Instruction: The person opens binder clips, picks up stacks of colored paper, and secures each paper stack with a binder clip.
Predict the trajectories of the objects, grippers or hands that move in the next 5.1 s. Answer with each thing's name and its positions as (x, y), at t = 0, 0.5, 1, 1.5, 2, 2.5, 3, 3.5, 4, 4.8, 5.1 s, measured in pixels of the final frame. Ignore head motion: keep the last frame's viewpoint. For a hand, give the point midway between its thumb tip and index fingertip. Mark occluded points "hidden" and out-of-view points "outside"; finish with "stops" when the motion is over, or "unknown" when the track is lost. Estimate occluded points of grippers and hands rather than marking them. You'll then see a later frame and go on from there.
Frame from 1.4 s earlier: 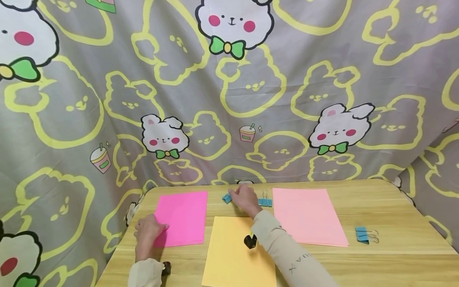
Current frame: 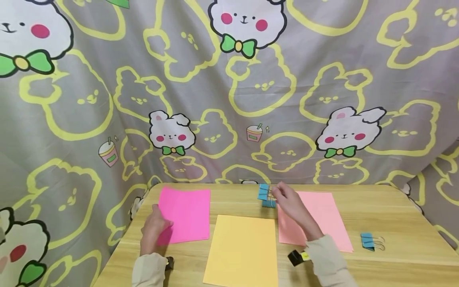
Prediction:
hot pink paper stack: (184, 215) (186, 216) (180, 210) (173, 188) (178, 192) (180, 192) (181, 192) (182, 191) (185, 191) (203, 193) (210, 196)
blue binder clip: (264, 192) (302, 205) (318, 206) (319, 207) (319, 210) (327, 214) (327, 219) (327, 222) (333, 216) (321, 208) (315, 204)
left hand: (162, 217) (163, 220) (160, 216) (161, 201) (167, 203) (168, 202) (169, 203) (171, 203) (172, 200) (190, 200) (196, 202)
right hand: (276, 192) (313, 201) (329, 203) (331, 204) (330, 205) (330, 214) (327, 217) (331, 218) (333, 213) (331, 208) (327, 205)

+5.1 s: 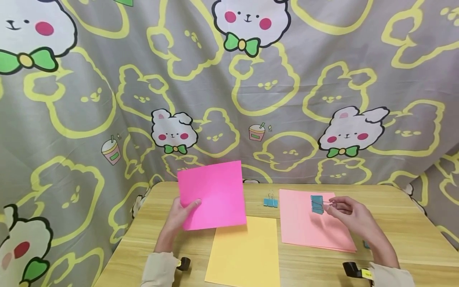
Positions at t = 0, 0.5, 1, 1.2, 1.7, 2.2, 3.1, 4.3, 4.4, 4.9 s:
hot pink paper stack: (212, 195) (222, 199) (230, 202) (234, 206) (243, 210) (246, 212) (251, 214) (254, 212) (256, 213) (258, 226)
blue binder clip: (317, 204) (308, 204) (301, 207) (299, 207) (292, 209) (288, 210) (282, 212) (283, 210) (284, 210) (285, 215)
left hand: (198, 200) (209, 204) (217, 206) (221, 209) (229, 213) (232, 214) (236, 216) (238, 214) (238, 213) (228, 213)
right hand: (330, 205) (320, 205) (313, 208) (311, 208) (304, 210) (300, 212) (295, 213) (295, 209) stops

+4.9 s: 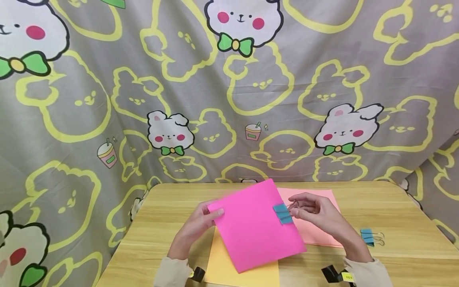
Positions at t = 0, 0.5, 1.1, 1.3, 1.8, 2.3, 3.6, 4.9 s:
hot pink paper stack: (256, 226) (260, 244) (257, 249) (252, 247) (210, 224) (186, 217) (183, 223) (181, 223)
blue binder clip: (283, 214) (277, 222) (273, 225) (267, 220) (221, 192) (191, 189) (185, 199) (187, 198)
blue binder clip: (269, 201) (269, 201) (269, 201) (269, 201) (269, 201) (269, 201) (279, 204) (326, 218)
left hand: (226, 213) (241, 224) (244, 223) (239, 219) (193, 199) (166, 200) (158, 210) (218, 208)
right hand: (292, 206) (280, 210) (276, 215) (276, 210) (280, 200) (271, 194) (283, 201) (326, 217)

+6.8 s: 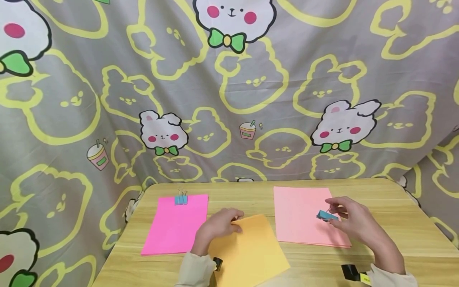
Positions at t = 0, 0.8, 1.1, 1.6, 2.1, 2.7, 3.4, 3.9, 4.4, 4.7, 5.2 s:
yellow paper stack: (250, 252) (238, 194) (237, 195) (238, 194) (238, 194) (238, 196) (243, 199) (246, 202) (252, 206) (254, 208) (257, 211)
blue binder clip: (328, 216) (325, 216) (325, 217) (325, 216) (326, 214) (326, 211) (317, 209) (309, 208) (304, 208) (302, 207) (299, 208)
left hand: (240, 230) (223, 194) (224, 197) (225, 200) (225, 200) (224, 199) (230, 202) (232, 202) (236, 206) (239, 207) (242, 208)
right hand: (330, 214) (328, 216) (328, 216) (328, 215) (330, 213) (330, 211) (324, 211) (318, 210) (315, 208) (312, 209) (310, 209)

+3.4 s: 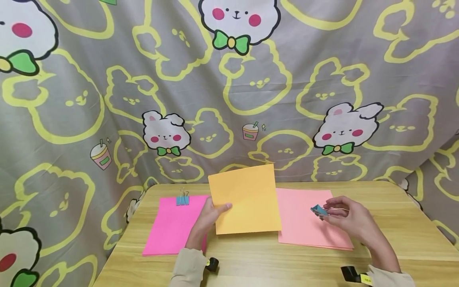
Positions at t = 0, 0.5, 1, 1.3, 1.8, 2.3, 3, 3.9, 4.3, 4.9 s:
yellow paper stack: (245, 200) (249, 203) (254, 207) (257, 209) (260, 212) (262, 213) (264, 213) (265, 211) (267, 219) (269, 249)
blue binder clip: (320, 211) (311, 210) (306, 209) (305, 209) (302, 210) (299, 211) (296, 213) (296, 210) (296, 213) (287, 226)
left hand: (232, 203) (234, 203) (238, 207) (241, 208) (244, 210) (244, 210) (248, 212) (250, 211) (241, 207) (253, 224)
right hand: (327, 213) (321, 212) (318, 209) (315, 211) (313, 211) (310, 213) (307, 214) (307, 210) (306, 210) (291, 218)

